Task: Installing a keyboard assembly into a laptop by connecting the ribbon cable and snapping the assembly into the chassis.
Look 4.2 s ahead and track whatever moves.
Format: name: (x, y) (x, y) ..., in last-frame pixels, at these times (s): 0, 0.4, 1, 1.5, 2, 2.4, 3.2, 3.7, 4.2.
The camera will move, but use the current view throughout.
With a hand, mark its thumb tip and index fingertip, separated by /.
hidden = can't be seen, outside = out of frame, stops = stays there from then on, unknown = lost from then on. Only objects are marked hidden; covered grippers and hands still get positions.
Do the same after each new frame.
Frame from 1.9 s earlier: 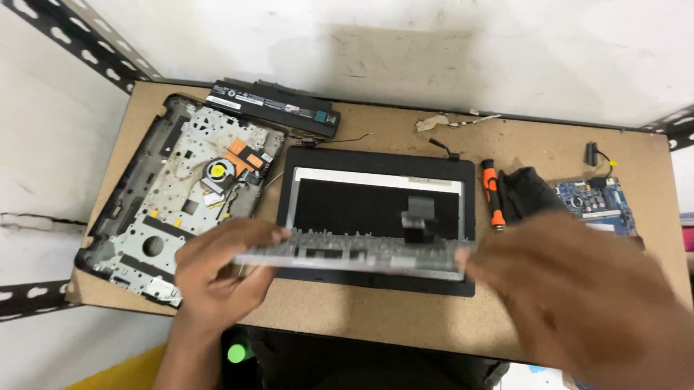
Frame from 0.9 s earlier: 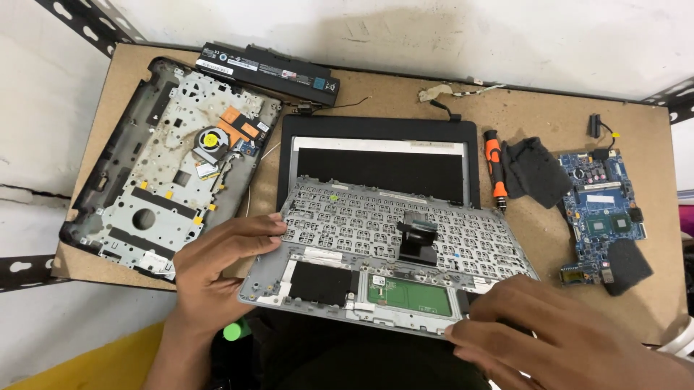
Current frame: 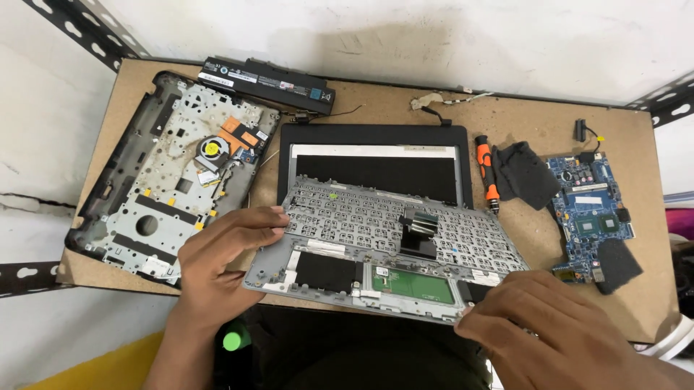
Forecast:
silver laptop keyboard assembly: (390, 244) (376, 213) (395, 175) (385, 183) (385, 193) stops
left hand: (289, 249)/(281, 241) (302, 206)/(289, 195) (307, 144)/(292, 102) (306, 150)/(272, 104) (315, 162)/(297, 126) stops
right hand: (475, 335)/(460, 326) (532, 243)/(514, 239) (445, 101)/(437, 91) (413, 120)/(405, 108) (404, 143)/(405, 129) (404, 140)/(403, 135) (404, 131)/(407, 141) (407, 131)/(404, 140) (398, 154)/(400, 144)

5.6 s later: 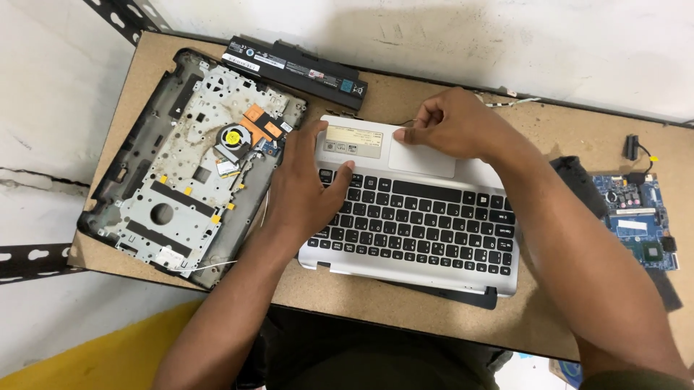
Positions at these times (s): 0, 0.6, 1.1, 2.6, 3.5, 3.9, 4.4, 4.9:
left hand: (347, 165)/(326, 122) (348, 164)/(325, 122) (351, 164)/(326, 124) (356, 180)/(326, 106) (343, 182)/(333, 118) (349, 179)/(338, 121) (350, 171)/(338, 119) (346, 168)/(336, 117)
right hand: (400, 141)/(416, 143) (411, 142)/(417, 139) (412, 138)/(420, 141) (427, 128)/(425, 118) (427, 148)/(425, 119) (429, 188)/(416, 116) (424, 189)/(409, 117) (421, 190)/(409, 116)

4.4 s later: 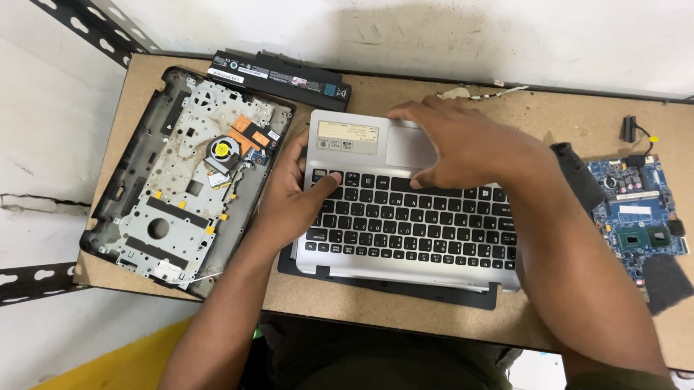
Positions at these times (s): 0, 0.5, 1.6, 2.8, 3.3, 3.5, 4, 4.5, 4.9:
left hand: (336, 175)/(322, 125) (333, 172)/(321, 123) (334, 204)/(309, 128) (335, 191)/(298, 136) stops
right hand: (412, 188)/(393, 117) (408, 189)/(392, 116) (411, 182)/(400, 110) (503, 228)/(558, 137) (491, 234)/(545, 141) (495, 234)/(543, 141) (487, 233)/(534, 142) (463, 235)/(529, 148) (444, 237)/(532, 151)

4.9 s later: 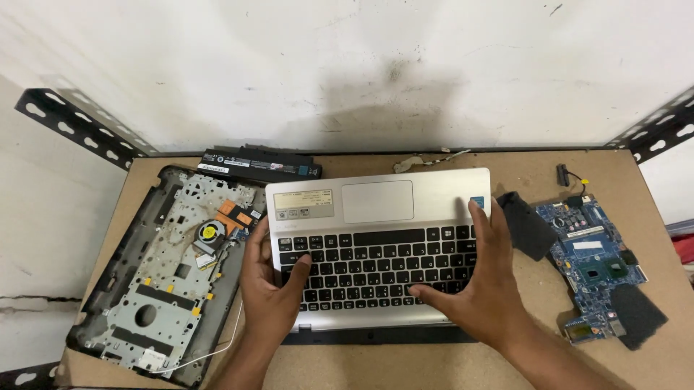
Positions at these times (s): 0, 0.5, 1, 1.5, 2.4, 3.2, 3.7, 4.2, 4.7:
left hand: (307, 258)/(271, 215) (320, 265)/(265, 218) (379, 292)/(281, 221) (372, 288)/(288, 223) (337, 288)/(287, 227) (314, 289)/(283, 228) (318, 284)/(293, 231) (323, 287)/(296, 233) (295, 269)/(265, 243)
right hand: (414, 291)/(474, 204) (402, 288)/(458, 213) (421, 272)/(469, 212) (448, 269)/(479, 229) (462, 257)/(488, 215) (466, 252)/(490, 210) (484, 294)/(471, 210) (476, 296)/(467, 211) (489, 288)/(496, 198)

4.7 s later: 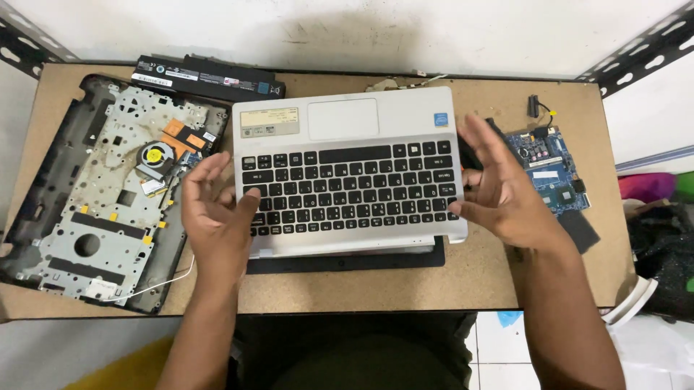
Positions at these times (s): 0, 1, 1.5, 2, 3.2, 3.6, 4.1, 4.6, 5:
silver laptop keyboard assembly: (348, 171) (333, 158) (333, 156) (334, 157) (330, 155) (341, 151) (355, 136) (364, 135) (374, 134)
left hand: (254, 190)/(219, 160) (243, 190)/(207, 164) (244, 190)/(204, 165) (241, 192)/(203, 168) (256, 198)/(211, 168) (243, 196)/(192, 170) (288, 204)/(220, 141) (308, 217)/(229, 150) (313, 224)/(253, 156)
right hand: (453, 208)/(470, 114) (453, 201)/(446, 131) (441, 199)/(443, 133) (438, 198)/(443, 134) (419, 194)/(446, 130) (420, 196)/(463, 125) (413, 189)/(492, 110) (405, 192)/(498, 116) (398, 191)/(488, 117)

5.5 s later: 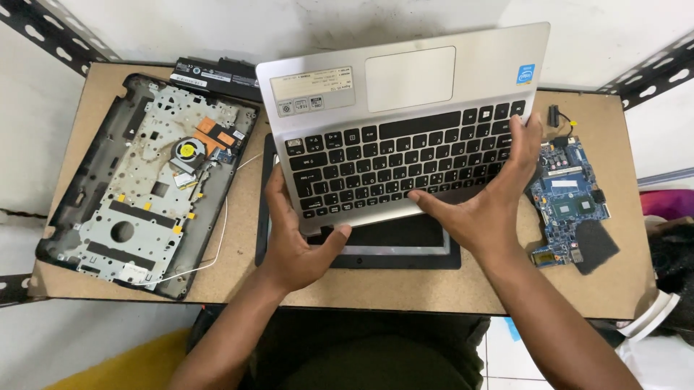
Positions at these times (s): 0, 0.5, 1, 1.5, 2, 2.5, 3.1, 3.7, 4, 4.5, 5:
silver laptop keyboard assembly: (406, 138) (369, 136) (364, 140) (372, 138) (376, 139) (387, 138) (396, 139) (404, 139) (408, 138) (405, 140) (398, 139)
left hand: (345, 227)/(292, 158) (342, 200)/(225, 149) (339, 193)/(227, 146) (328, 194)/(238, 146) (316, 194)/(241, 145) (306, 195)/(252, 145) (305, 198)/(259, 147) (315, 204)/(268, 146) (308, 204)/(276, 147) (305, 200)/(268, 147) (302, 199)/(269, 151)
right hand: (413, 191)/(513, 120) (417, 204)/(482, 150) (435, 207)/(479, 163) (445, 199)/(487, 155) (453, 194)/(491, 155) (467, 185)/(510, 147) (475, 177)/(517, 143) (491, 167)/(529, 141) (500, 179)/(534, 142) (501, 175)/(532, 143) (505, 175)/(525, 147)

